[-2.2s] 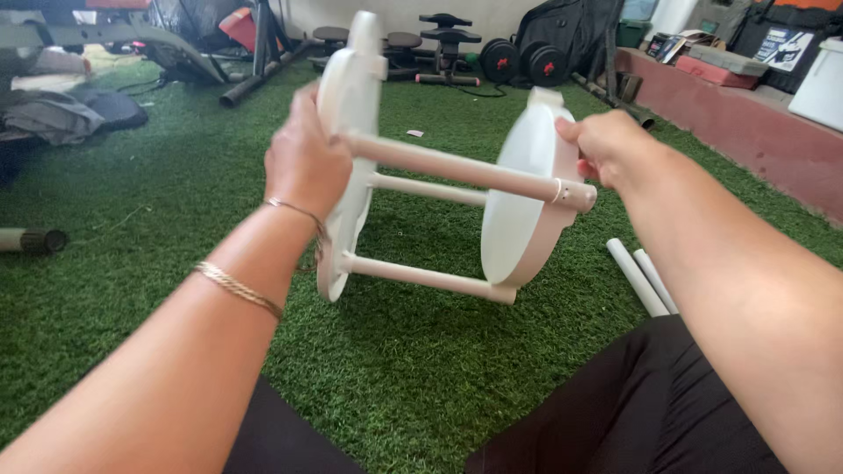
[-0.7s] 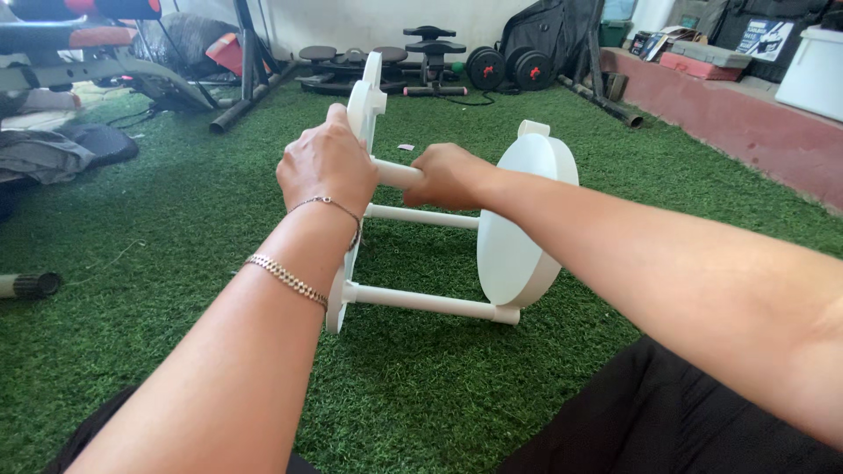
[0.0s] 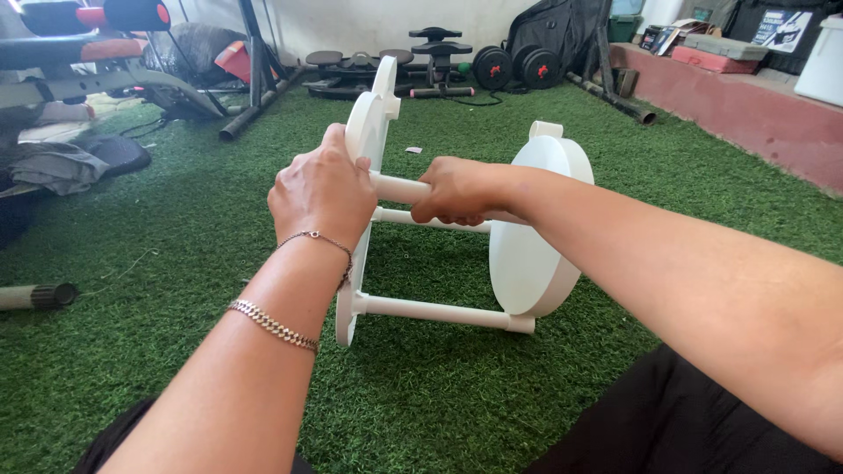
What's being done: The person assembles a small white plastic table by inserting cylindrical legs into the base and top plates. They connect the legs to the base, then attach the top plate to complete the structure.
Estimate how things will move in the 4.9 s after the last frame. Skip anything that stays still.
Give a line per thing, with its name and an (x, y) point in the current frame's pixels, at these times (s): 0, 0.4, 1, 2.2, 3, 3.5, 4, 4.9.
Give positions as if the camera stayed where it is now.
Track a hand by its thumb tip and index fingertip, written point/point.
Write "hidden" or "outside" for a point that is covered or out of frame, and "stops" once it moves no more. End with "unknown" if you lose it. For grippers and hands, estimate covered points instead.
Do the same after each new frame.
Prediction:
white flower-shaped table top: (366, 198) (368, 195) (341, 192) (387, 187) stops
white plastic tube leg: (448, 199) (443, 196) (478, 174) (474, 196) (475, 207) (503, 152) (646, 138) (646, 291)
white plastic tube leg: (435, 220) (435, 214) (433, 218) (494, 226) stops
left hand: (364, 162)/(342, 154) (361, 161)/(340, 153) (331, 151)/(300, 139) (558, 237)/(537, 217) (555, 233)/(534, 219) (567, 137)/(536, 152) (619, 65)/(598, 75) (358, 248)/(298, 211)
right hand: (420, 221)/(432, 221) (417, 217)/(432, 215) (379, 166)/(406, 144) (577, 186)/(563, 201) (574, 185)/(560, 199) (575, 179)/(560, 184) (678, 210)/(670, 185) (642, 317)/(668, 287)

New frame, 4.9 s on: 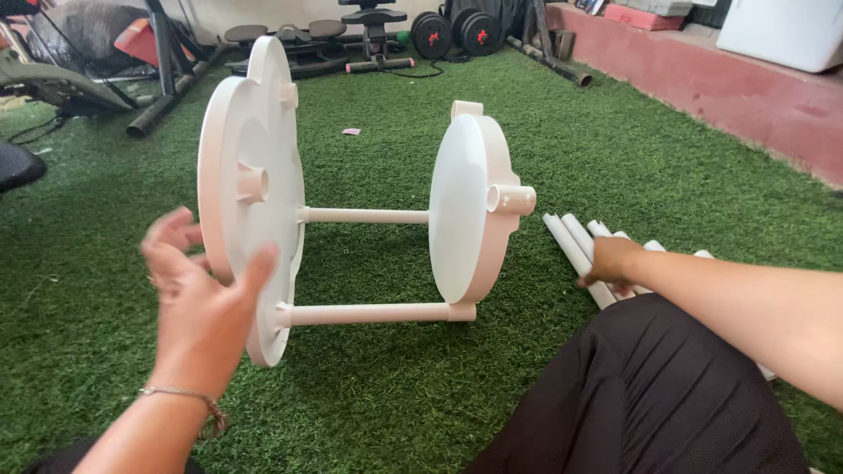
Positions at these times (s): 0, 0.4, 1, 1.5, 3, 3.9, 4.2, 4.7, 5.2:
white flower-shaped table top: (257, 198) (264, 195) (260, 198) (248, 201) (244, 189) (157, 265) (159, 295) stops
round white plate with sockets: (472, 208) (472, 207) (458, 200) (434, 213) (428, 206) (458, 196) (446, 199) (408, 202) (410, 205)
white plastic tube leg: (580, 261) (553, 238) stops
white plastic tube leg: (369, 313) (371, 307) (380, 192) (322, 193) (337, 218) (413, 178) (376, 203) (314, 258) (300, 266)
white plastic tube leg: (369, 216) (370, 218) (364, 303) (347, 310) (347, 324) (365, 306) (355, 317) (353, 332) (349, 331)
left hand: (259, 257)/(183, 224) (274, 282)/(264, 277) (254, 149)/(241, 139) (242, 151)/(221, 141) (190, 149)/(150, 100) (192, 297)/(210, 246) (180, 365)/(200, 329) (431, 235)/(401, 211) (433, 207)/(419, 236)
right hand: (581, 285)/(604, 252) (482, 296)/(476, 278) (491, 135)/(487, 142) (301, 211)/(322, 197) (360, 219)/(365, 199) (489, 208)/(491, 176) (493, 212)/(488, 150) (435, 230)/(433, 216) (432, 227)/(428, 213)

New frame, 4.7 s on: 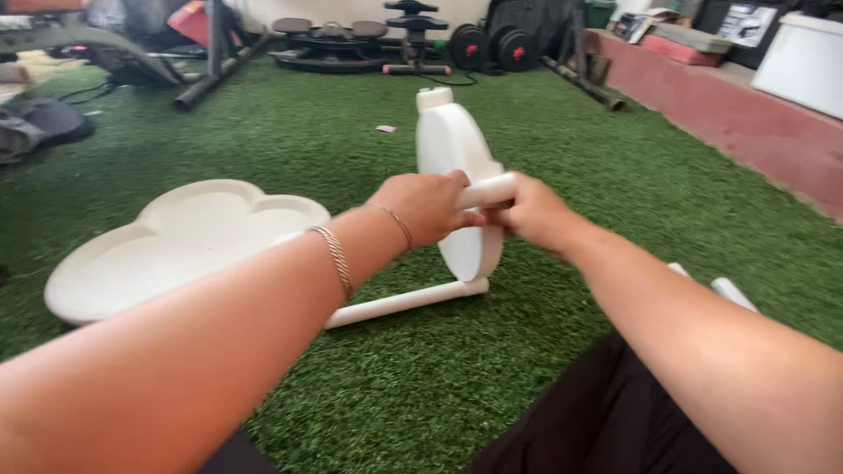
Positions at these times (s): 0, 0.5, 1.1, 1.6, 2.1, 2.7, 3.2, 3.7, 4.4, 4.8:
round white plate with sockets: (458, 191) (458, 194) (465, 193) (462, 188) (476, 186) (476, 186) (476, 186) (482, 182) (472, 155) (437, 165)
white plastic tube leg: (415, 213) (406, 220) (424, 212) (424, 271) (619, 280) (593, 259) stops
white plastic tube leg: (398, 304) (394, 303) (399, 303) (399, 295) (427, 288) (427, 288) (417, 287) (412, 292) (446, 265) (442, 320)
left hand: (484, 222)/(454, 197) (486, 196)/(466, 224) (492, 218)/(465, 220) (446, 165)/(445, 188) (406, 234)/(405, 240) (407, 298)/(414, 286) (444, 289)/(441, 278) (469, 301)/(462, 283) (498, 254)/(477, 266) (493, 251)/(500, 275)
right hand: (481, 220)/(478, 208) (478, 217)/(474, 204) (490, 219)/(484, 195) (475, 201)/(509, 177) (690, 294)/(695, 305) (600, 276)/(609, 272) (523, 280)/(527, 254) (488, 281)/(482, 271) (505, 226)/(502, 223) (502, 231)/(497, 230)

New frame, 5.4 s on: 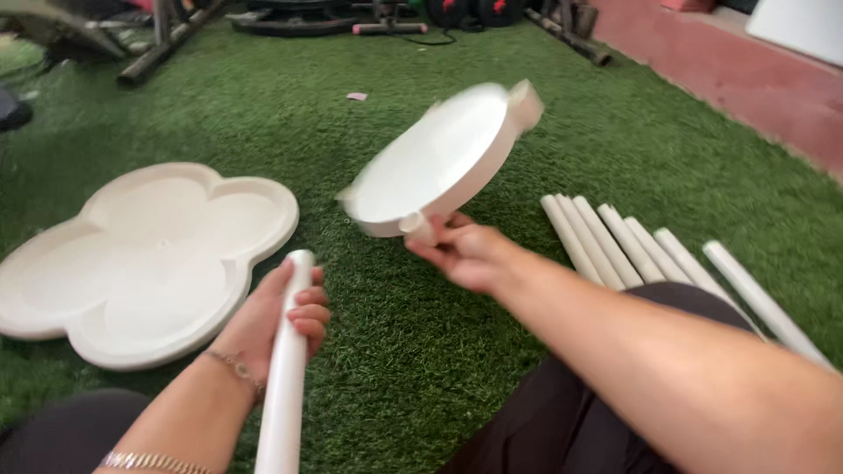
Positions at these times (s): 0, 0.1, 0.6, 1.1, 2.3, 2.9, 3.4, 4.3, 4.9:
white flower-shaped table top: (148, 259) (148, 259) (148, 259) (148, 259) (148, 259) (148, 259) (148, 259) (173, 243) (64, 180)
round white plate with sockets: (435, 161) (386, 196) (393, 261) (374, 228) stops
white plastic tube leg: (286, 369) (273, 377) (317, 364) (574, 187) (557, 250) stops
left hand: (294, 259)/(315, 278) (269, 264)/(292, 280) (228, 270)/(262, 276) (371, 253)/(356, 241) (333, 362)/(337, 349) (315, 362)/(321, 348) (273, 330)/(268, 313) (238, 294)/(231, 256) outside
right hand: (432, 228)/(431, 210) (408, 242)/(403, 224) (426, 290)/(460, 295) (561, 211)/(573, 236) (526, 329)/(541, 318) (495, 372)/(498, 369) (501, 291)/(509, 292) (448, 253)/(460, 264) (548, 268)/(567, 267)

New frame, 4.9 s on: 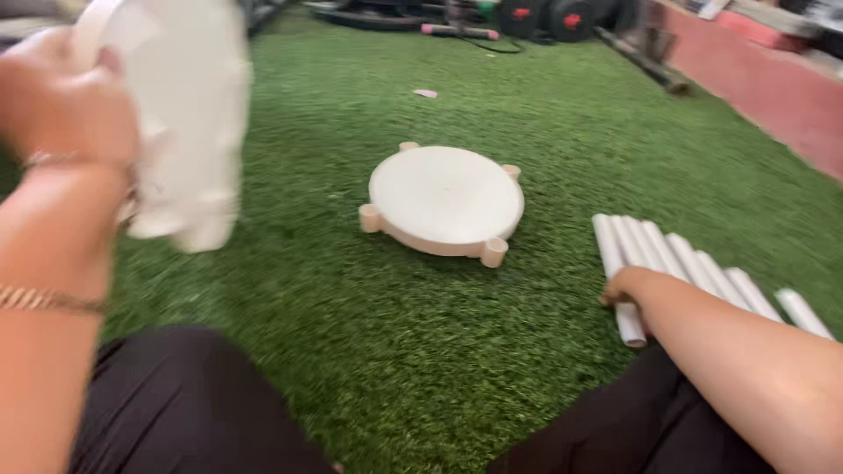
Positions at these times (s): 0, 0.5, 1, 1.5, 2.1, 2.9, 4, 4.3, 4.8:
white flower-shaped table top: (178, 112) (313, 115) (339, 148) (389, 163) (376, 166) (384, 177) (393, 189) (411, 196) (394, 197)
white plastic tube leg: (618, 279) (628, 221) (623, 251) (648, 311) (591, 345) (565, 293) (581, 284) (606, 331) (608, 308)
left hand: (112, 64)/(111, 43) (256, 83)/(255, 73) (251, 95)/(254, 100) (336, 118)/(344, 98) (346, 119)/(368, 46) (372, 165)/(403, 165) (384, 219)/(433, 201) (417, 235)/(471, 209) (416, 263)/(480, 211)
right hand: (601, 293)/(620, 296) (615, 235)/(617, 245) (597, 231)/(576, 263) (617, 272)/(598, 310) (589, 309)/(558, 324) (596, 307)/(589, 240) (591, 318)/(634, 318) (569, 346)/(634, 344) (576, 336)/(613, 311)

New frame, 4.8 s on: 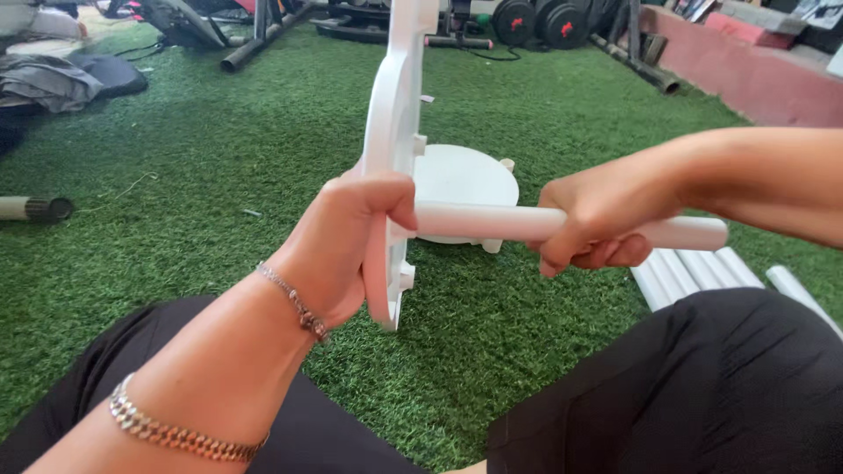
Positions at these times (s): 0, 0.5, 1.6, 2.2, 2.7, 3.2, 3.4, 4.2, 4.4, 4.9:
white flower-shaped table top: (393, 158) (384, 167) (335, 93) (365, 125) (373, 129) (378, 128) (380, 128) (360, 122) stops
white plastic tube leg: (669, 276) (669, 276) (669, 276) (669, 276) (627, 237) (671, 40) (620, 48) outside outside (460, 127)
white plastic tube leg: (569, 226) (559, 250) (512, 233) (509, 242) (516, 243) (518, 241) (524, 241) (503, 236) (499, 239) (492, 236)
left hand: (414, 206)/(466, 170) (402, 245)/(416, 165) (326, 4)/outside (332, 98)/(344, 49) (352, 106)/(366, 54) (357, 117)/(378, 61) (356, 120)/(374, 66) (345, 133)/(362, 88) (341, 136)/(361, 88) (343, 139)/(361, 78)
right hand: (557, 278)/(586, 252) (539, 297)/(578, 283) (502, 240)/(504, 229) (584, 220)/(604, 199) (624, 247)/(634, 254) (622, 120)/(593, 164) (606, 122)/(573, 172) (593, 155)/(587, 144) (588, 162)/(601, 133) (566, 228)/(571, 210)

